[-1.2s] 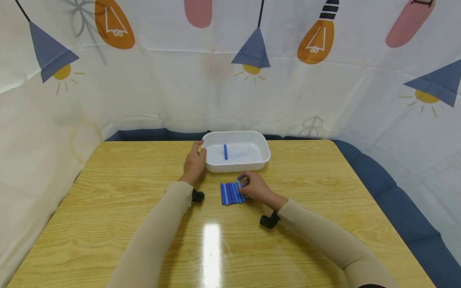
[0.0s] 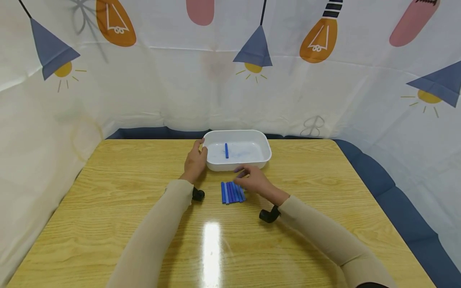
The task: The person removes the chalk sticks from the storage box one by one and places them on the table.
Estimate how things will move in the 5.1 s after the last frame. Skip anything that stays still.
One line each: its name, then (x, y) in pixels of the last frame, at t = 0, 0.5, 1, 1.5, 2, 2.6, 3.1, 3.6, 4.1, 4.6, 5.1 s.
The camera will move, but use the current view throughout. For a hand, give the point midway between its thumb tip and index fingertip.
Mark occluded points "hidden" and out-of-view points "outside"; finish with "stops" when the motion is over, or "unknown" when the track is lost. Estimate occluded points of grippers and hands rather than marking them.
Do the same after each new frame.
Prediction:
right hand: (234, 177) (231, 167) (230, 152) (227, 145) (223, 140) (218, 134) (223, 138) (224, 142) (225, 145) stops

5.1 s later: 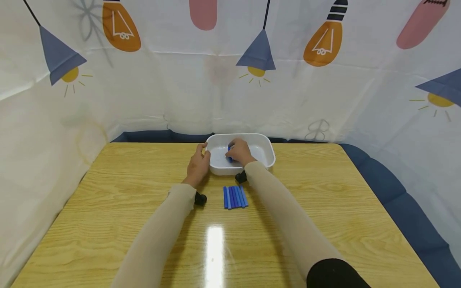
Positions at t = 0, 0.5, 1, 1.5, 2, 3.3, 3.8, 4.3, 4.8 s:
blue chalk stick: (230, 154) (230, 154) (231, 153) (230, 152) (230, 149) (248, 146) (253, 154) (255, 169) (255, 180)
right hand: (228, 151) (227, 150) (228, 150) (228, 149) (227, 145) (245, 140) (251, 149) (252, 164) (252, 175)

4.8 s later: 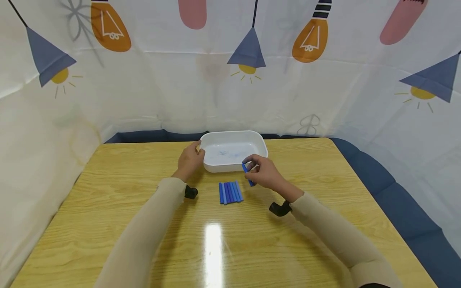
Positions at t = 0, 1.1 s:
blue chalk stick: (248, 175) (241, 190)
right hand: (245, 171) (239, 186)

